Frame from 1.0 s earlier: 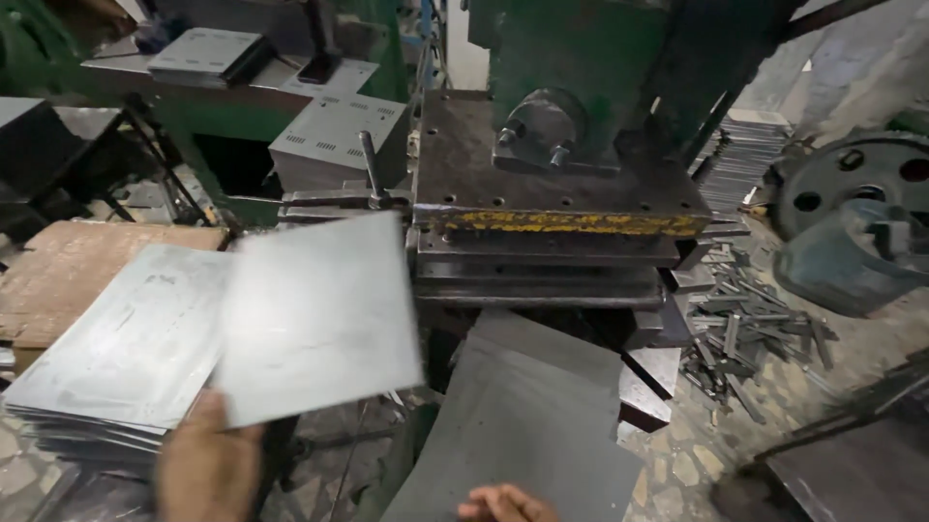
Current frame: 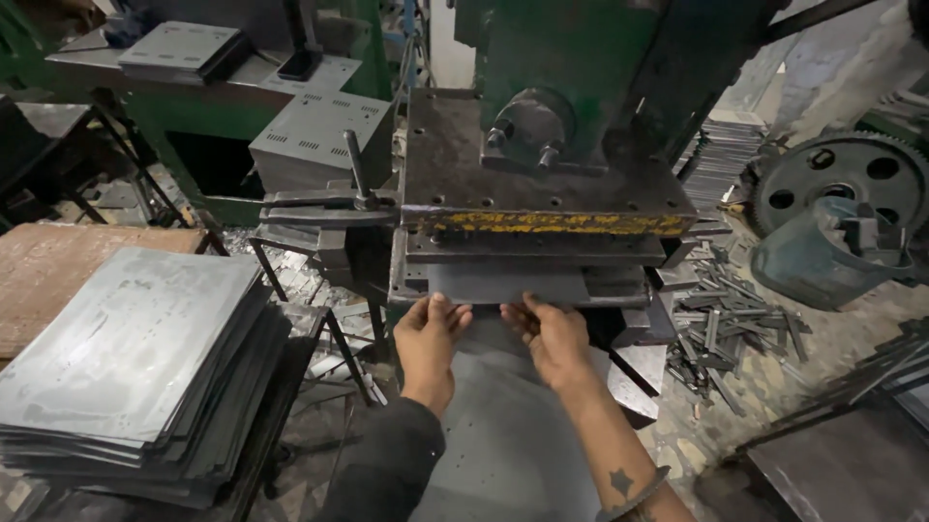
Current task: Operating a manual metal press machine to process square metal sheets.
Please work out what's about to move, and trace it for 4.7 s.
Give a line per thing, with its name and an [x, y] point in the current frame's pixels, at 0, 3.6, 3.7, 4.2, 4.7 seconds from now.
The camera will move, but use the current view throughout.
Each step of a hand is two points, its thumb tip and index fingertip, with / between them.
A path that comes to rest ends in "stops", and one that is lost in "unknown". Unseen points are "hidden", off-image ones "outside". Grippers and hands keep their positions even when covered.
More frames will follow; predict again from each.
square metal sheet: [505, 280] [500, 426] stops
square metal sheet: [128, 341] [320, 335] [350, 328] [511, 301] [518, 279]
left hand: [437, 296]/[441, 298] [221, 410]/[222, 395] [269, 402]/[263, 390] [436, 326]/[442, 317] [446, 300]/[454, 299]
right hand: [523, 292]/[530, 300] [465, 484]/[451, 467] [477, 452]/[460, 431] [548, 346]/[546, 348] [538, 292]/[545, 292]

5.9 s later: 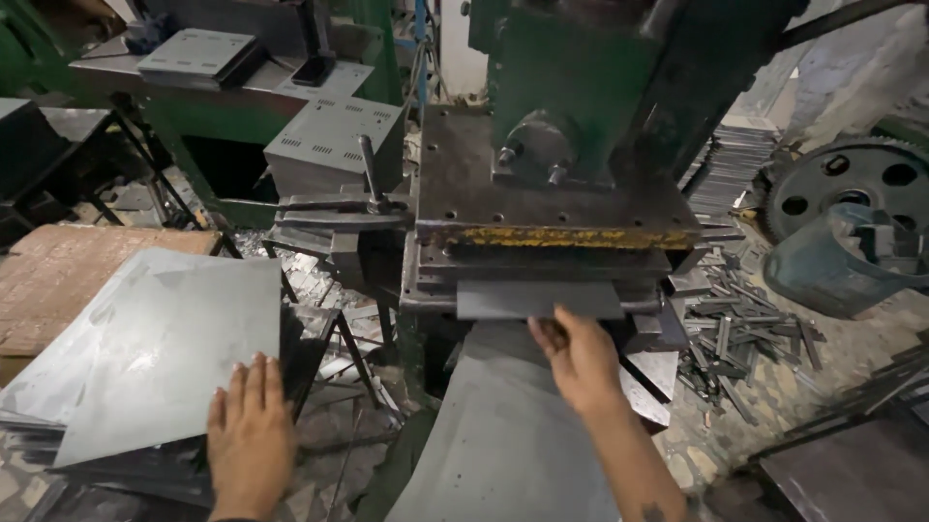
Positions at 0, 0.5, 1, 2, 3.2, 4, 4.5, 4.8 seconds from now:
square metal sheet: [537, 294] [514, 450] [514, 450] [514, 450] [514, 450] hidden hidden hidden
square metal sheet: [181, 355] [167, 342] [300, 316] [518, 286] [548, 292] [533, 399] [514, 450] [514, 450]
square metal sheet: [58, 362] [58, 362] [58, 362] [58, 362] [161, 352] [142, 353] [488, 329] [500, 293]
left hand: [288, 411]/[270, 357] [206, 405]/[206, 343] [199, 393]/[229, 389] [456, 303]/[449, 306] [241, 401]/[198, 358] [51, 389]/[59, 387] [416, 313]/[433, 317] [439, 292]/[419, 300]

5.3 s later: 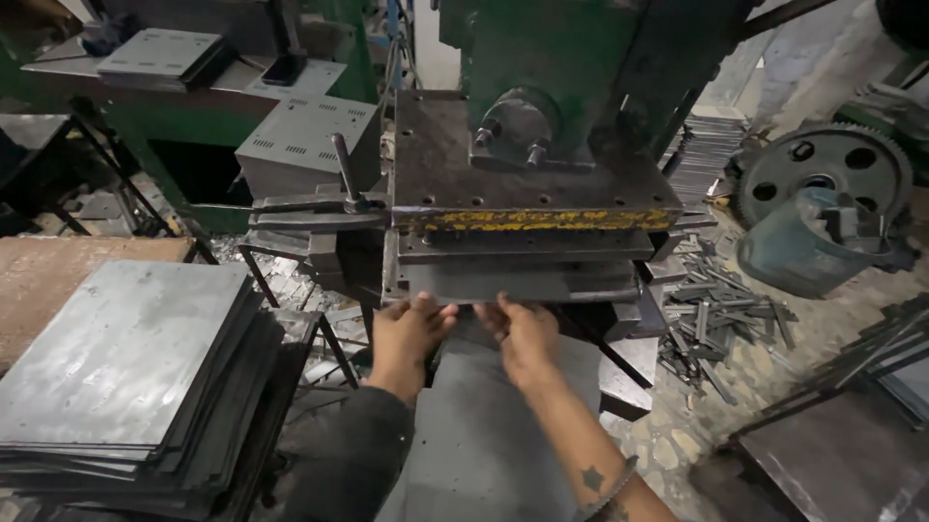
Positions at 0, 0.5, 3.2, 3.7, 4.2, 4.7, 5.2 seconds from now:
square metal sheet: [491, 278] [521, 281] [539, 459] stops
square metal sheet: [123, 351] [123, 351] [159, 320] [485, 320] [492, 282] [517, 282] [520, 284]
left hand: [422, 293]/[418, 303] [452, 296]/[445, 303] [22, 403]/[37, 408] [389, 346]/[407, 335] [420, 296]/[411, 303] [447, 296]/[436, 305] [452, 299]/[444, 306]
right hand: [502, 296]/[509, 300] [530, 290]/[539, 298] [491, 515]/outside [512, 369]/[499, 366] [514, 294]/[521, 296] [537, 292]/[545, 298] [541, 295]/[548, 302]

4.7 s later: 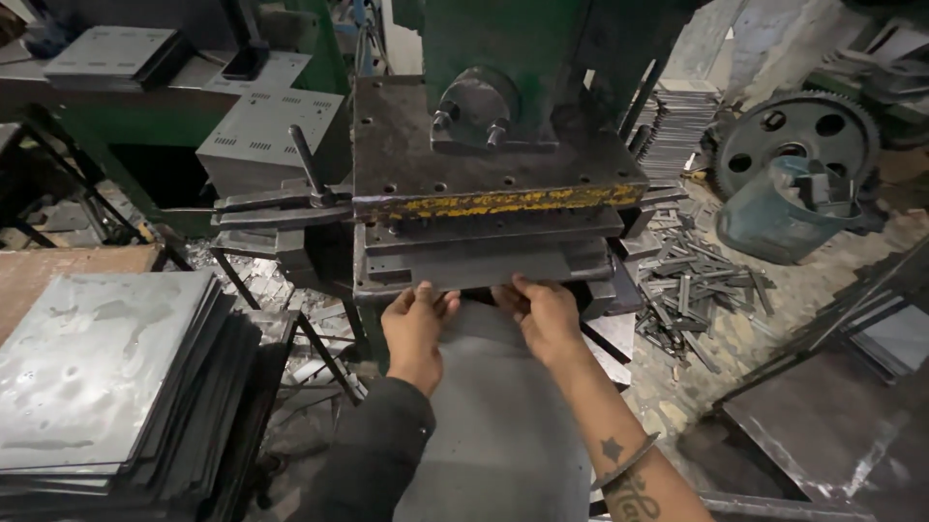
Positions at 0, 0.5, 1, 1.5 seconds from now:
left hand: [422, 285]/[413, 294] [426, 286]/[420, 294] [423, 283]/[418, 293] [435, 305]/[435, 309]
right hand: [513, 274]/[521, 280] [517, 277]/[525, 283] [517, 276]/[525, 280] [529, 291]/[525, 302]

